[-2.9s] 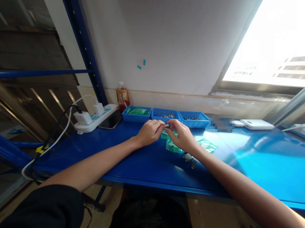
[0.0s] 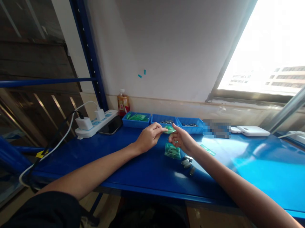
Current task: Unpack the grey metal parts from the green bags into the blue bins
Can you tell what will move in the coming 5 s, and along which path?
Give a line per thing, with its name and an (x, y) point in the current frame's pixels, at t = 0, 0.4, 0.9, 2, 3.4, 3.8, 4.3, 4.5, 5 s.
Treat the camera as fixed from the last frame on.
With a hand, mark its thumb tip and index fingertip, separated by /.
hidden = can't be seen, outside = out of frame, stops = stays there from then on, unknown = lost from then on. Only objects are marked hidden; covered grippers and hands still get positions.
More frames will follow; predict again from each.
green plastic bag: (169, 129) (164, 132) (164, 126) (163, 126) (160, 128) (165, 131) (161, 128) (149, 113) (144, 116)
left hand: (162, 133)/(168, 132) (161, 125)/(163, 136) (160, 126)/(160, 127) (161, 128)/(161, 127) (160, 121)/(162, 129) (164, 135)/(167, 131) (163, 126)/(162, 130) (147, 112)/(146, 113) (147, 114)/(145, 115)
right hand: (170, 126)/(167, 136) (168, 137)/(163, 131) (173, 136)/(166, 134) (167, 128)/(164, 134) (170, 133)/(163, 130) (169, 127)/(166, 137) (168, 136)/(160, 131) (166, 137)/(161, 128) (165, 138)/(161, 131)

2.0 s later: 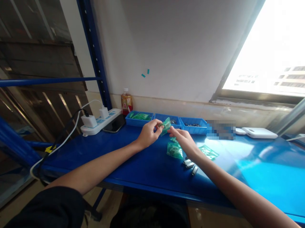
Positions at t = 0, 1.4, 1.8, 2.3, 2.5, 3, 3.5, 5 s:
green plastic bag: (166, 125) (163, 127) (168, 130) (164, 127) (152, 112) (147, 115) (142, 115) hidden
green plastic bag: (174, 140) (174, 140) (174, 140) (174, 140) (174, 140) (174, 140) (179, 138) (164, 129)
left hand: (164, 127)/(164, 127) (163, 120)/(165, 129) (167, 134)/(169, 130) (166, 125)/(165, 129) (150, 111)/(149, 112) (150, 113)/(148, 114) (160, 125)/(160, 121) (163, 129)/(164, 120)
right hand: (170, 128)/(167, 133) (173, 132)/(166, 129) (172, 126)/(169, 137) (170, 135)/(163, 130) (168, 136)/(164, 127) (167, 137)/(164, 130) (176, 142)/(173, 133) (169, 132)/(165, 133)

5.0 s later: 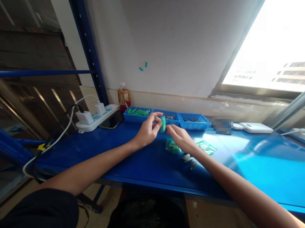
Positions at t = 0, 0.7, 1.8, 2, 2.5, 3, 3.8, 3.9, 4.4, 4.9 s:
green plastic bag: (163, 124) (167, 131) (171, 135) (174, 131) (172, 134) (170, 136) (170, 137) (170, 137) (167, 137) (171, 133)
left hand: (161, 125)/(163, 116) (160, 122)/(162, 125) (167, 132)/(168, 125) (167, 130)/(167, 123) (167, 131)/(167, 125) (169, 128)/(167, 131) (170, 131)/(168, 132) (170, 132)/(167, 132) (168, 129)/(168, 130) (170, 129)/(170, 129)
right hand: (167, 127)/(164, 129) (166, 130)/(166, 130) (163, 135)/(166, 126) (166, 131)/(169, 129) (166, 132)/(168, 133) (164, 132)/(163, 138) (165, 135)/(163, 140) (164, 136)/(163, 141) (165, 134)/(164, 141) (170, 128)/(167, 131)

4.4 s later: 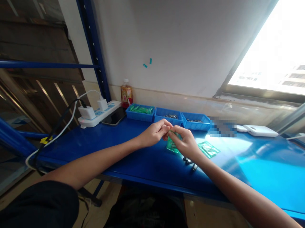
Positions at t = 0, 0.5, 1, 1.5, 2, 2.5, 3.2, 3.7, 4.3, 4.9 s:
green plastic bag: (173, 136) (176, 132) (170, 129) (177, 124) (176, 128) (179, 130) (175, 134) (171, 136) (162, 113) (149, 110)
left hand: (172, 128)/(172, 130) (174, 129)/(174, 128) (168, 126)/(168, 124) (167, 123)/(162, 118) (170, 127)/(171, 126) (171, 127)/(171, 129) (169, 134)/(168, 135) (171, 128)/(167, 135) (159, 113)/(156, 113) (147, 108)/(146, 110)
right hand: (168, 133)/(168, 140) (174, 127)/(171, 131) (168, 134)/(166, 131) (173, 126)/(176, 122) (169, 129)/(170, 124) (169, 130)/(172, 132) (166, 135)/(170, 131) (166, 136)/(167, 127) (171, 133)/(166, 129) (200, 145)/(198, 134)

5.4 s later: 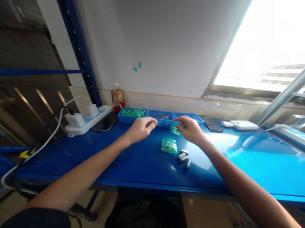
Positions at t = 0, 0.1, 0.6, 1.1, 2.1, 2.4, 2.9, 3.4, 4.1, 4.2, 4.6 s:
green plastic bag: (177, 127) (169, 124) (162, 121) (163, 125) (162, 122) (161, 121) (165, 123) (161, 129) (159, 124) (157, 126) (161, 125)
left hand: (158, 120)/(159, 122) (162, 121)/(164, 130) (160, 124)/(158, 124) (159, 125)/(160, 125) (160, 123)/(158, 128) (158, 125)/(159, 125) (158, 128)/(162, 122) (159, 122)/(157, 129) (159, 120)/(162, 129) (158, 117)/(160, 128) (162, 128)/(163, 125)
right hand: (177, 125)/(173, 122) (170, 123)/(167, 121) (169, 123)/(168, 127) (170, 121)/(166, 126) (169, 129)/(165, 129) (166, 126)/(162, 129) (168, 124)/(170, 132) (168, 130)/(161, 127) (166, 129)/(162, 127) (165, 132)/(158, 126) (169, 122)/(165, 133)

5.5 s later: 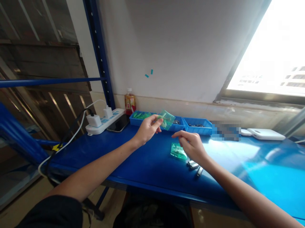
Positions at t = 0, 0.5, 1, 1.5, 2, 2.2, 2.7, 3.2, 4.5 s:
green plastic bag: (166, 120) (170, 122) (172, 127) (139, 107) (133, 110) (136, 111) (137, 115) (137, 114) (137, 110)
left hand: (164, 120)/(163, 123) (165, 125)/(167, 122) (166, 126)/(170, 129) (139, 105)/(139, 103) (135, 108)/(134, 108) (137, 108)/(135, 108) (139, 113)/(138, 109) (142, 113)/(139, 110) (138, 111)/(135, 107)
right hand: (180, 138)/(170, 138) (178, 142)/(169, 138) (180, 132)/(174, 128) (171, 141)/(166, 134) (168, 145)/(164, 140) (168, 146)/(164, 141) (166, 149)/(163, 143) (166, 151)/(162, 145) (166, 154)/(162, 147)

